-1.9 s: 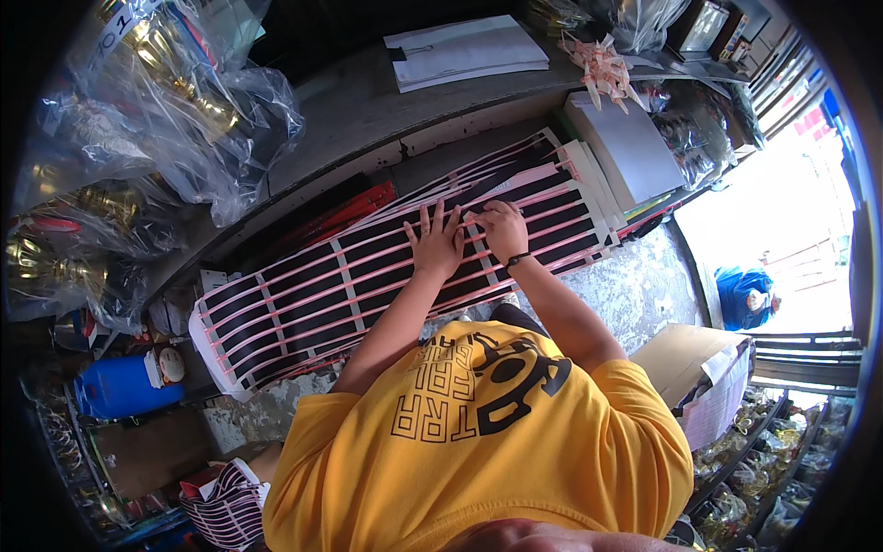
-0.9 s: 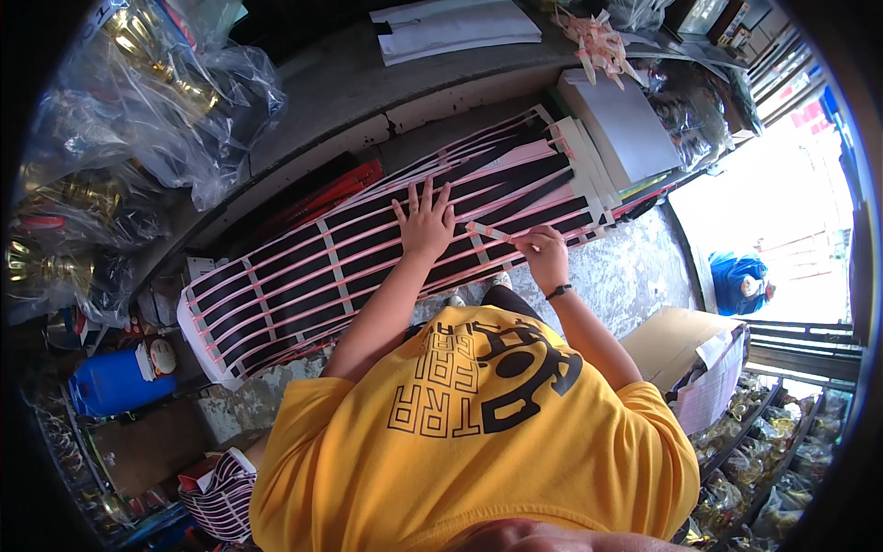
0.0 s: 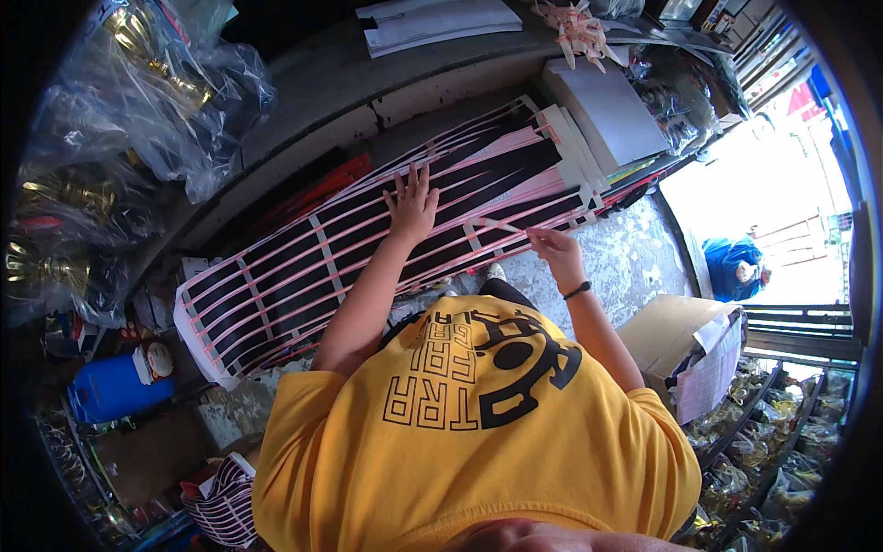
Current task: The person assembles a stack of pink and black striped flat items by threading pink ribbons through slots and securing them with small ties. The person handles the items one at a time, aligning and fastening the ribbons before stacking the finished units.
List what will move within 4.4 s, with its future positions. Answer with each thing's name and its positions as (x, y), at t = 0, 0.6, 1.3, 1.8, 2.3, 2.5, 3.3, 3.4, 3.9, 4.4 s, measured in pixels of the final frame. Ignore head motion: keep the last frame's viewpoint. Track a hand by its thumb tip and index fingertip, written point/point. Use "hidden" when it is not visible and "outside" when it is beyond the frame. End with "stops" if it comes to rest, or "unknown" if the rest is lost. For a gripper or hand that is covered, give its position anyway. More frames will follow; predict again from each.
pink-stained masking tape strip: (486, 224) (485, 229) (509, 252) (508, 238) (507, 250) (511, 255) (642, 284) (632, 246) (573, 14) (577, 14)
left hand: (437, 192)/(428, 167) (458, 213)/(455, 189) unknown
right hand: (533, 240)/(529, 233) (527, 241)/(528, 236) (559, 265)/(559, 260) (554, 263)/(553, 252) (552, 260)/(553, 256) (559, 272)/(560, 268) (661, 285)/(664, 278) (648, 243)/(650, 234) (583, 19)/(574, 6) (573, 19)/(583, 2)

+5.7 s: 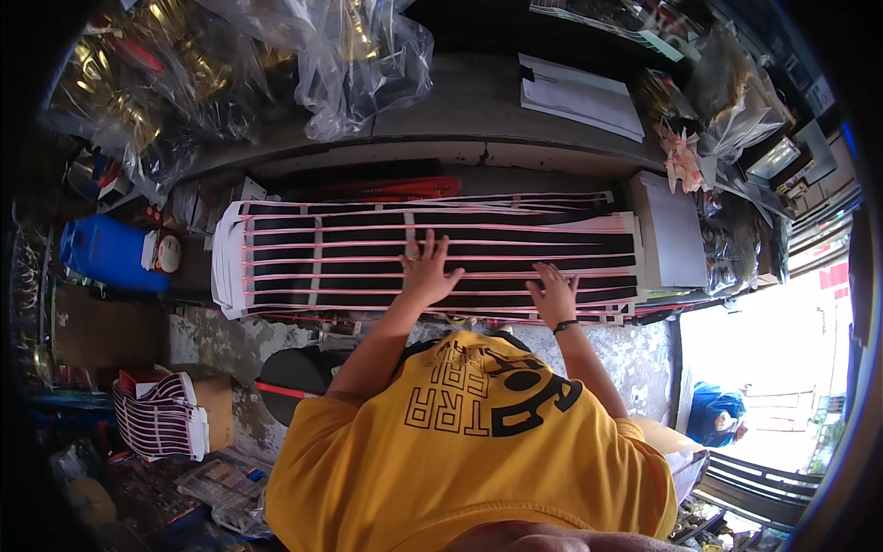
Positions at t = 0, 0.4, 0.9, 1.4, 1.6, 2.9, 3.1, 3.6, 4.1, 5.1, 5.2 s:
left hand: (459, 270)/(442, 235) (416, 230)/(413, 207) (417, 232)/(415, 209) (421, 217)/(417, 214) (422, 217)/(420, 217) (432, 222)/(429, 223) (430, 220)/(428, 222) (433, 222)/(433, 222) (419, 213)/(424, 204) (420, 227)/(422, 222) (422, 227)/(422, 222)
right hand: (528, 283)/(535, 265) (464, 242)/(465, 228) (439, 228)/(445, 211) (442, 229)/(445, 217) (437, 225)/(445, 219) (432, 228)/(440, 228) stops

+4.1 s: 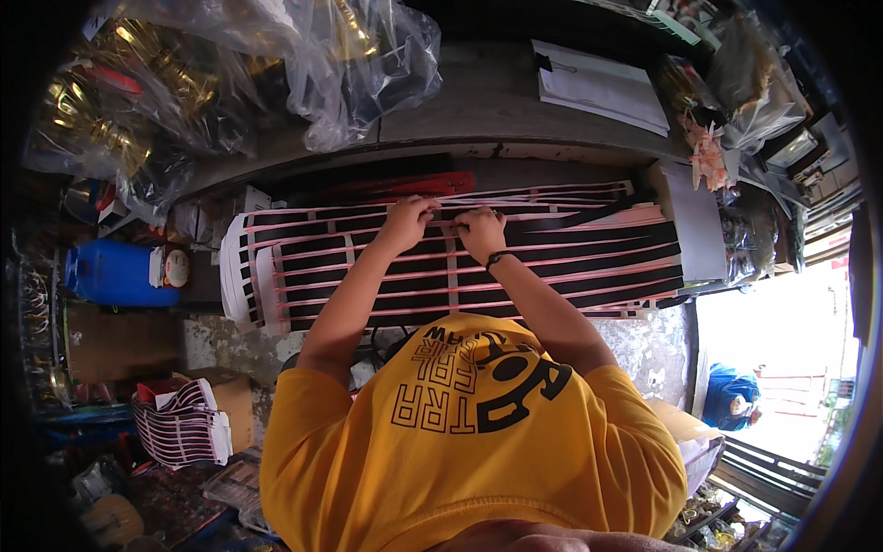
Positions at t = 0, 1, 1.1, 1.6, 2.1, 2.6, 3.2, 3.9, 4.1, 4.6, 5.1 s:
pink-stained masking tape strip: (453, 270) (453, 270) (453, 270) (453, 270) (453, 270) (453, 270) (450, 282) (455, 293) (465, 306) stops
left hand: (432, 217)/(437, 207) (435, 230)/(436, 224) (436, 230)/(436, 224) (438, 232)/(439, 226) (434, 229)/(436, 220) (431, 231)/(438, 220) (440, 251)/(442, 224) (442, 249)/(442, 224) unknown
right hand: (456, 230)/(457, 225) (450, 232)/(451, 226) (449, 231)/(451, 227) (443, 231)/(449, 230) (449, 232)/(455, 231) (465, 250)/(467, 240) (458, 252)/(455, 252) (493, 307)/(494, 308) (508, 320)/(510, 321) (504, 317)/(503, 295) (507, 290)/(511, 287)

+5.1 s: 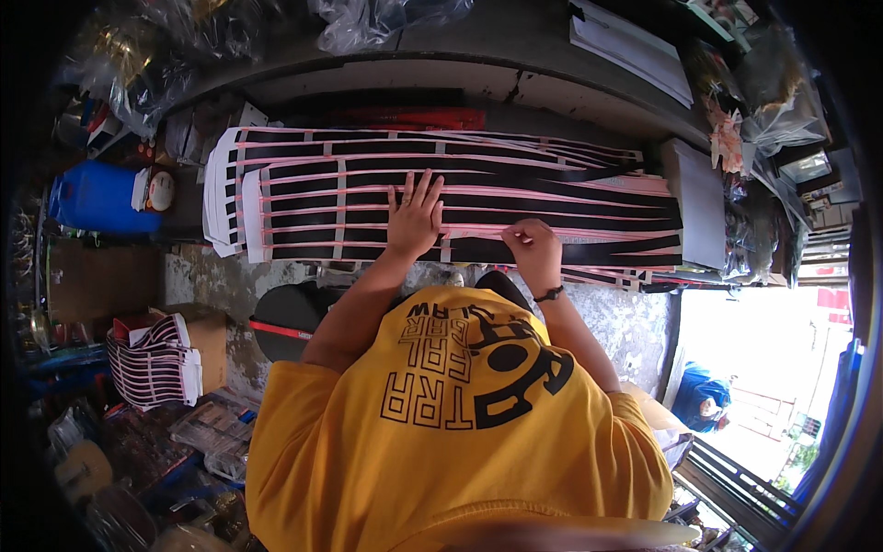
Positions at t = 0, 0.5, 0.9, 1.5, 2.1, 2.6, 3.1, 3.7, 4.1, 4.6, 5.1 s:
pink sheet with black ribbon stripes: (458, 211) (458, 213) (457, 210) (459, 177) (463, 176) (468, 179) (467, 178) (467, 174) (464, 180) stops
pink-stained masking tape strip: (466, 235) (490, 272) (479, 266) (492, 213) (511, 246) (599, 238) (573, 252) (617, 313) (728, 236) (713, 142) (723, 137)
left hand: (438, 205)/(440, 179) (436, 203)/(439, 178) (436, 202)/(437, 174) (453, 169)/(445, 143) (450, 190)/(445, 166) (451, 191)/(443, 166) (492, 218)/(492, 178) (513, 215)/(514, 212) (489, 252)/(511, 231) (403, 263)/(403, 241) (381, 265)/(375, 245)
right hand: (505, 233)/(509, 231) (534, 289)/(536, 286) (520, 301)/(522, 284) (534, 226)/(537, 207) (556, 263)/(558, 261) (655, 263)/(654, 259) (598, 306)/(597, 299) (641, 333)/(645, 327) (737, 232)/(743, 219) (722, 128)/(722, 122) (734, 106)/(738, 99)

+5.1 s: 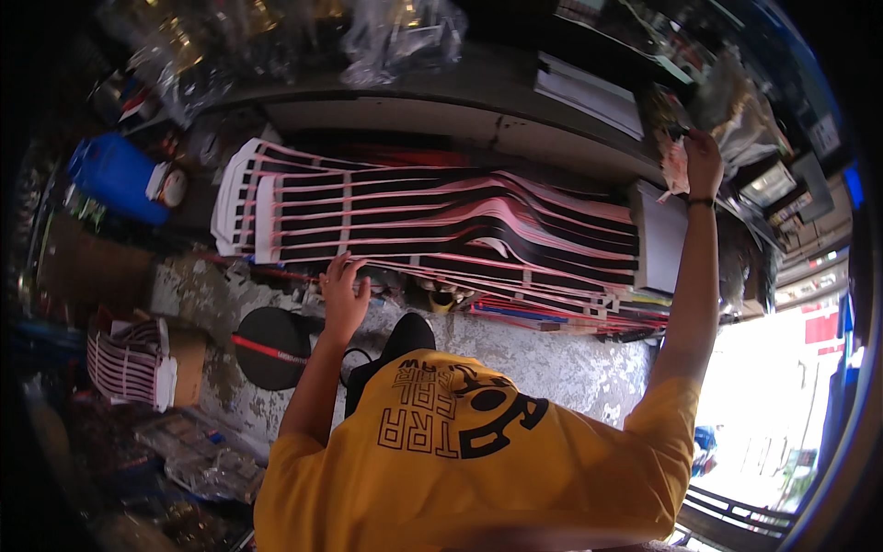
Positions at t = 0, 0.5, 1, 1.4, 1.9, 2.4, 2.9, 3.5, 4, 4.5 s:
pink sheet with black ribbon stripes: (441, 221) (444, 225) (451, 235) (455, 235) (460, 235) (461, 235) (463, 238) (463, 241) stops
pink-stained masking tape strip: (346, 214) (346, 214) (355, 224) (359, 226) (359, 228) (360, 228) (360, 230) (355, 234) stops
left hand: (365, 281)/(362, 261) (330, 239)/(325, 216) (343, 203)/(344, 181) (348, 208)/(345, 185) (351, 210)/(348, 186) (352, 208)/(347, 184) (354, 183)/(357, 175) (360, 189)/(372, 176) stops
right hand: (685, 136)/(690, 130) (422, 209)/(422, 201) (359, 187)/(368, 187) (365, 188)/(372, 188) (364, 186)/(370, 188) (369, 191)/(371, 189) (372, 195)/(372, 191) (355, 187)/(365, 193) (357, 189)/(367, 195) (364, 194)/(370, 198)

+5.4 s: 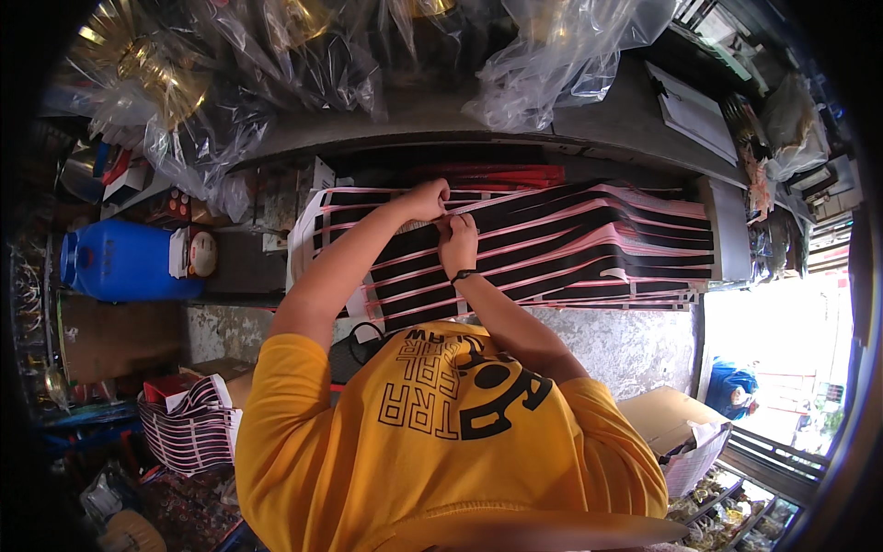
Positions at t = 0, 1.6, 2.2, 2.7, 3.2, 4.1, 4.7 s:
pink-stained masking tape strip: (458, 287) (458, 287) (450, 270) stops
left hand: (440, 209)/(445, 193) (428, 208)/(445, 205) (435, 250)/(427, 221) (441, 249)/(432, 219) stops
right hand: (445, 223)/(445, 222) (441, 238)/(445, 234) (442, 218)/(443, 213) (445, 218)/(447, 213) (447, 217)/(452, 213) (461, 235)/(464, 234) (487, 271)/(486, 266)

